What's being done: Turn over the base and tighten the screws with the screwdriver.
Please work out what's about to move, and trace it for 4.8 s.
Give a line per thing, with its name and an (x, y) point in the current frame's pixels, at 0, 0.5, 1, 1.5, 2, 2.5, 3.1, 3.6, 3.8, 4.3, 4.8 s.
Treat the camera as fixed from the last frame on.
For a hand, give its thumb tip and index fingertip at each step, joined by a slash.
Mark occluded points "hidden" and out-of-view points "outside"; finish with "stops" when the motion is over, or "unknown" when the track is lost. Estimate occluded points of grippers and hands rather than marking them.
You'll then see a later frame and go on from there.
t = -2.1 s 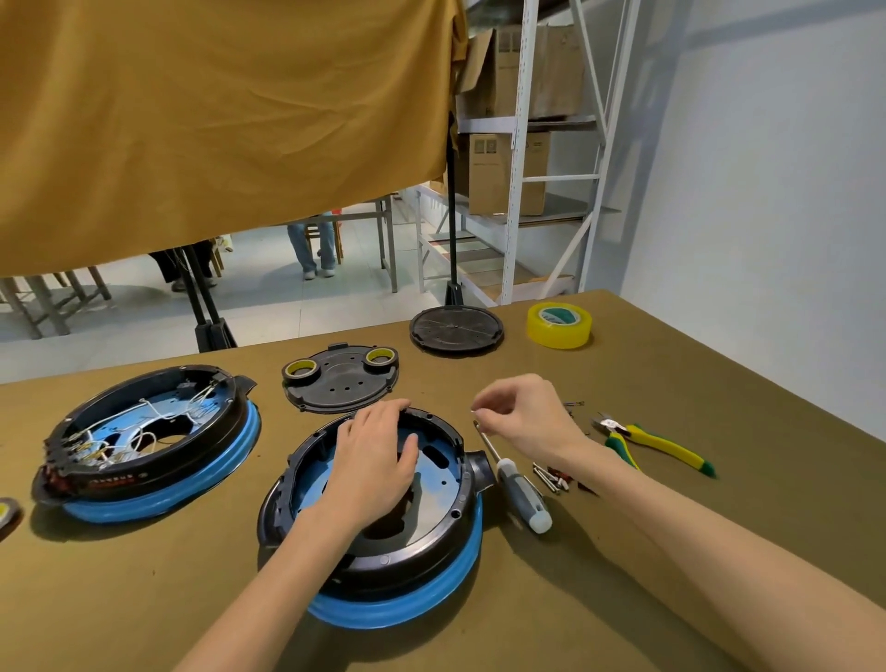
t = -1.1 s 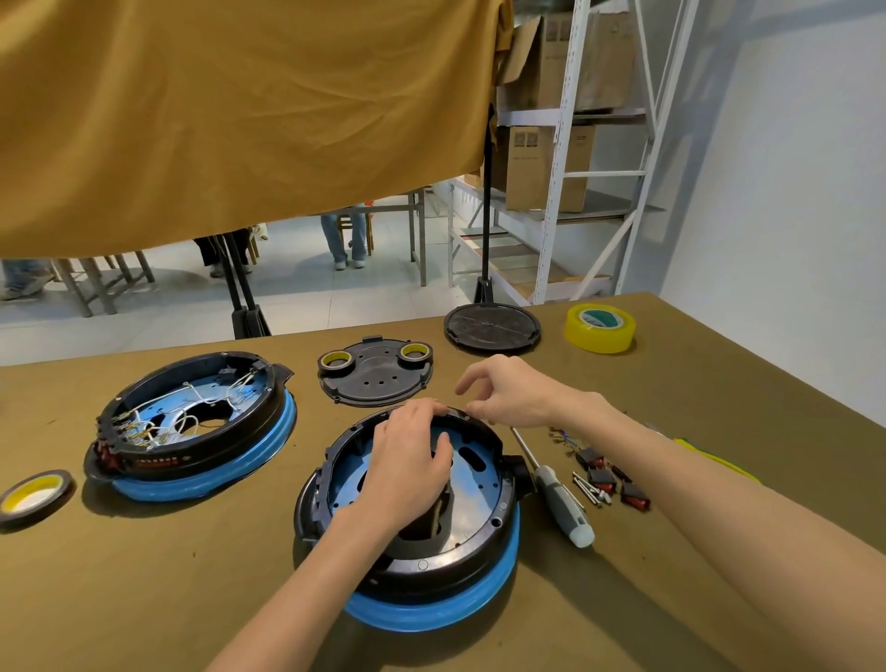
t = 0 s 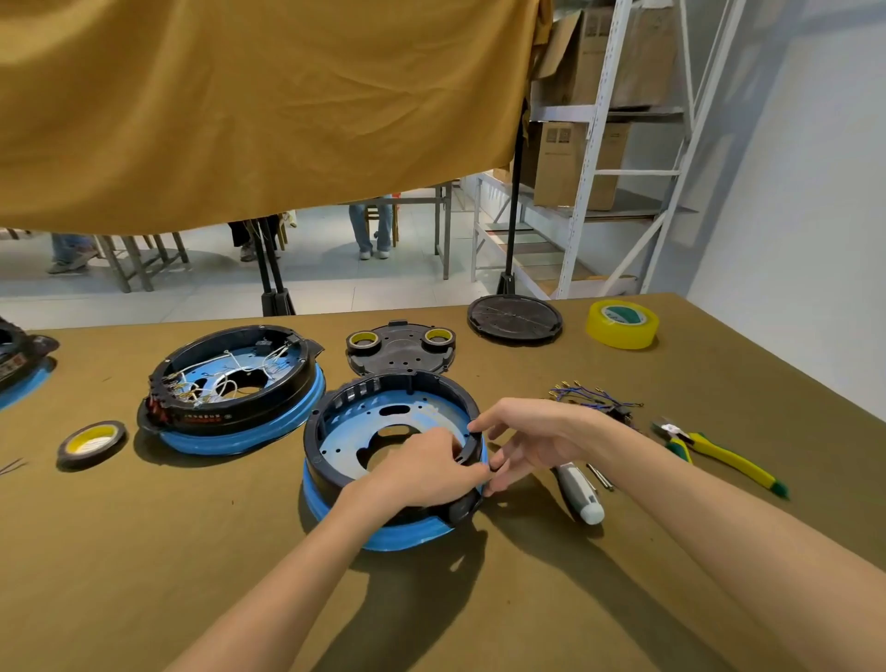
blue round metal base: (395, 464) (393, 464) (386, 465) (390, 442) (381, 436) (401, 393) (460, 459) (464, 470) stops
black plastic ring housing: (393, 449) (390, 448) (381, 446) (385, 413) (368, 397) (377, 302) (347, 477) (352, 483) (348, 487) stops
left hand: (486, 459)/(459, 474) (473, 462)/(463, 439) (503, 468)/(467, 401) (464, 469)/(452, 384) (414, 445)/(404, 377) (372, 332)/(356, 320) (388, 397)/(394, 421) (389, 424)/(386, 441) (388, 427)/(386, 445) (378, 389)/(404, 411) (375, 394)/(400, 423)
right hand: (471, 437)/(487, 434) (465, 431)/(487, 438) (457, 435)/(471, 436) (463, 390)/(467, 434) (459, 371)/(450, 411) (460, 343)/(481, 325) (479, 395)/(486, 374) (481, 405)/(494, 391) (492, 429)/(503, 413) stops

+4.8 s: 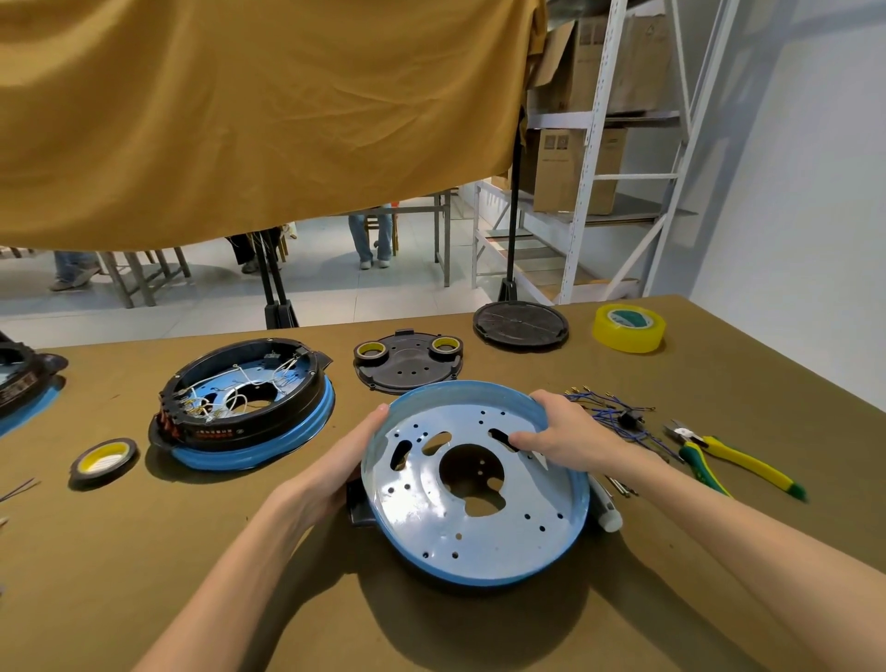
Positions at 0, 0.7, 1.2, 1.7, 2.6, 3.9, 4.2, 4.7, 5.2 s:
blue round metal base: (475, 482) (474, 482) (477, 482) (461, 448) (468, 404) (429, 461) (424, 458) (445, 477) (450, 491)
black plastic ring housing: (360, 504) (360, 503) (363, 500) (346, 466) (461, 366) (446, 465) (460, 482) (466, 466) (458, 468)
left hand: (388, 404)/(414, 434) (390, 404)/(413, 431) (396, 402)/(416, 431) (392, 390)/(390, 404) (433, 440)/(433, 351) (377, 429)/(383, 421) (351, 431)/(344, 413) (362, 427)/(366, 416) (364, 439)/(369, 429)
right hand: (503, 434)/(516, 415) (504, 434)/(517, 417) (504, 435)/(518, 419) (495, 399)/(503, 370) (525, 399)/(512, 393) (504, 423)/(497, 405) (499, 408)/(494, 415) (501, 398)/(496, 409) (474, 400)/(484, 401)

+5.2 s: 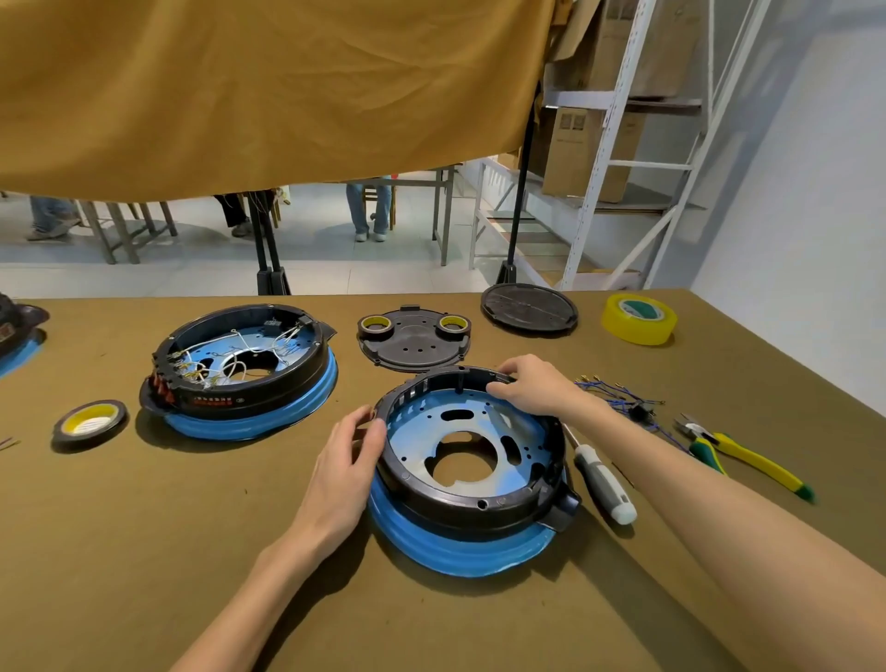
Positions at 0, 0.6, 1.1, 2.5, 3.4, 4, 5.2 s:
blue round metal base: (464, 475) (464, 478) (465, 483) (463, 470) (445, 469) (444, 433) (451, 403)
black plastic ring housing: (469, 452) (471, 454) (471, 460) (459, 456) (441, 448) (438, 413) (452, 355)
left hand: (377, 417)/(379, 407) (380, 424)/(377, 401) (378, 428)/(382, 413) (379, 417)/(365, 406) (496, 439)/(465, 410) (533, 448)/(520, 381) (435, 431)/(433, 353)
right hand: (487, 382)/(495, 385) (526, 391)/(526, 404) (525, 395)/(525, 411) (515, 376)/(508, 395) (516, 397)/(528, 427) (510, 402)/(510, 429) (529, 337)/(504, 370)

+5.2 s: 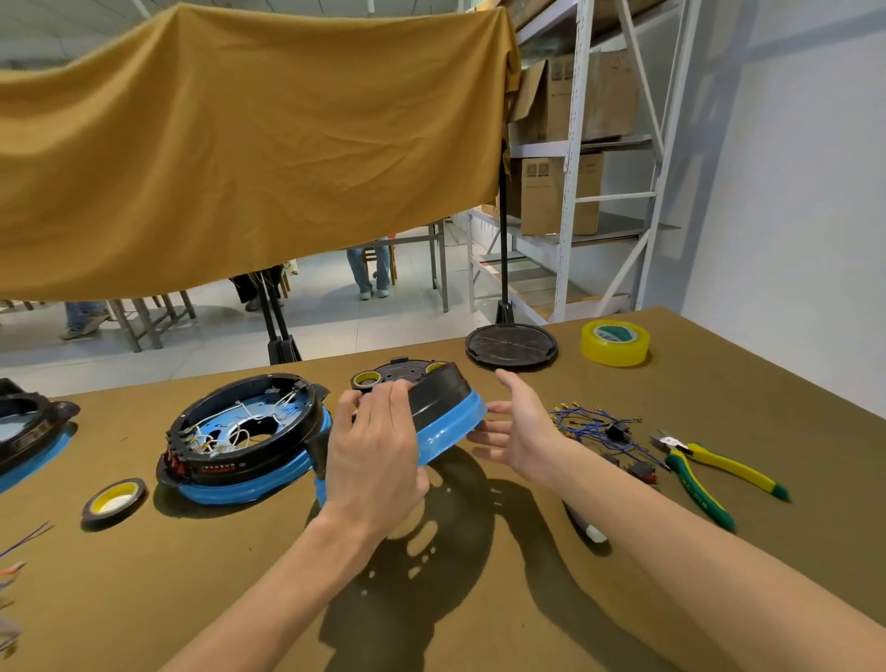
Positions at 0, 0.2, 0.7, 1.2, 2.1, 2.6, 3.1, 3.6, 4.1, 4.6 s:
blue round metal base: (415, 443) (423, 426) (430, 438) (456, 473) stops
black plastic ring housing: (415, 400) (398, 351) (345, 495) (385, 534) (382, 535) (387, 533) stops
small silver screw: hidden hidden hidden hidden (555, 428) (393, 454) (378, 454) (372, 454) stops
left hand: (408, 471)/(398, 401) (394, 410)/(376, 357) (350, 418)/(352, 432) (382, 469)/(379, 484) (381, 466)/(376, 479) (389, 440)/(384, 470) (378, 424)/(381, 474) (354, 425)/(377, 487) (353, 440)/(382, 493) (369, 470)/(375, 487)
right hand: (489, 375)/(475, 408) (495, 365)/(499, 370) (500, 408)/(504, 390) (520, 415)/(532, 418) (559, 430)/(559, 434) (401, 433)/(398, 434) (381, 437)/(373, 432) (373, 442)/(368, 441) stops

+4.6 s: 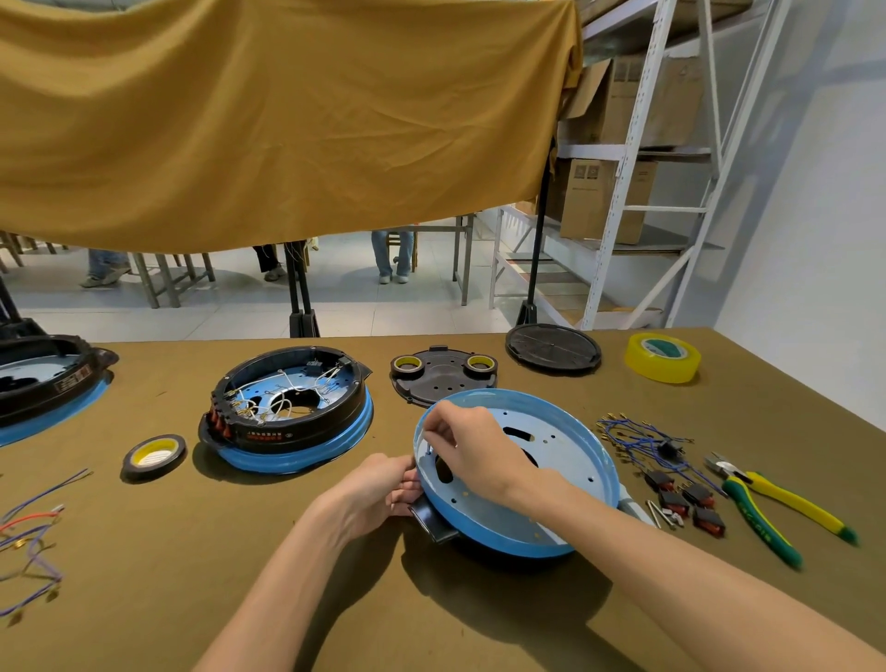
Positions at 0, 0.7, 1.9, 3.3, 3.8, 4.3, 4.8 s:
blue round metal base: (515, 472) (517, 470) (509, 464) (514, 514) (531, 497) (530, 479) (525, 484)
black plastic ring housing: (438, 522) (440, 520) (478, 533) (453, 593) (506, 595) (509, 567) (476, 554)
left hand: (418, 457)/(425, 476) (414, 444)/(419, 475) (422, 416)/(427, 474) (430, 418)/(436, 479) (440, 452)/(428, 514) (450, 471)/(445, 500) (446, 471)/(441, 505)
right hand: (428, 429)/(427, 426) (426, 437)/(423, 433) (427, 424)/(421, 419) (437, 444)/(433, 447) (432, 470)/(431, 473) (567, 442)/(581, 432) (582, 446)/(574, 428)

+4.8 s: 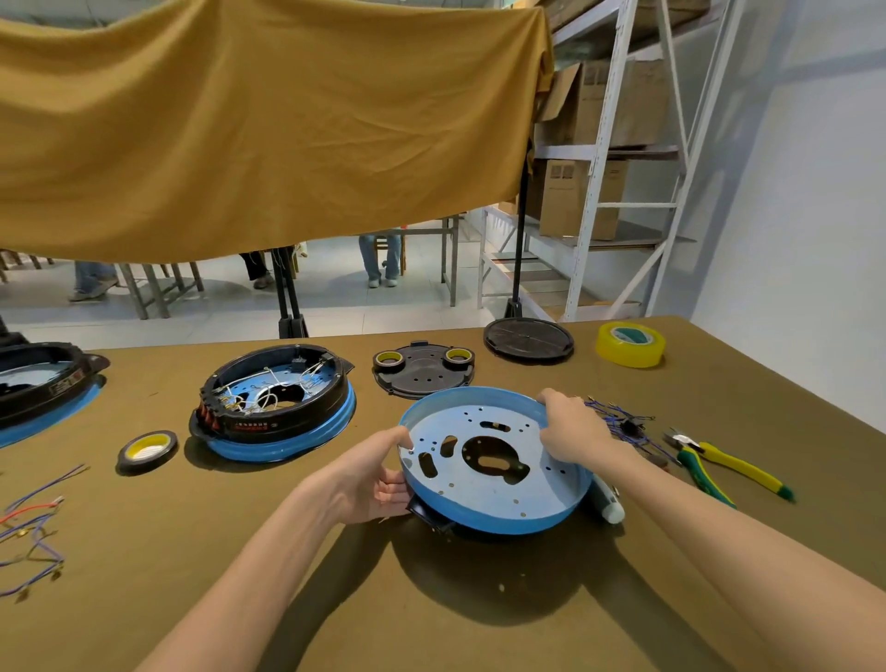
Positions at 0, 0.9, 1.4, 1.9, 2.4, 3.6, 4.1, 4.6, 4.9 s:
blue round metal base: (494, 460) (484, 452) (482, 448) (480, 448) (484, 449) stops
gray-handled screwdriver: (605, 500) (605, 500) (605, 500) (612, 440) (490, 393) (474, 403) (466, 401) (445, 390) (425, 376)
left hand: (419, 449)/(416, 482) (411, 444)/(407, 462) (410, 445)/(404, 462) (413, 447)/(404, 468) (393, 414)/(406, 473) (401, 455)/(405, 472) stops
right hand: (547, 424)/(540, 409) (517, 417)/(528, 394) (586, 416)/(588, 427) (613, 441)/(618, 441) (485, 393)/(501, 397) (473, 404)/(487, 394) (468, 401)/(480, 390) (452, 400)/(448, 381) (432, 381)/(423, 368)

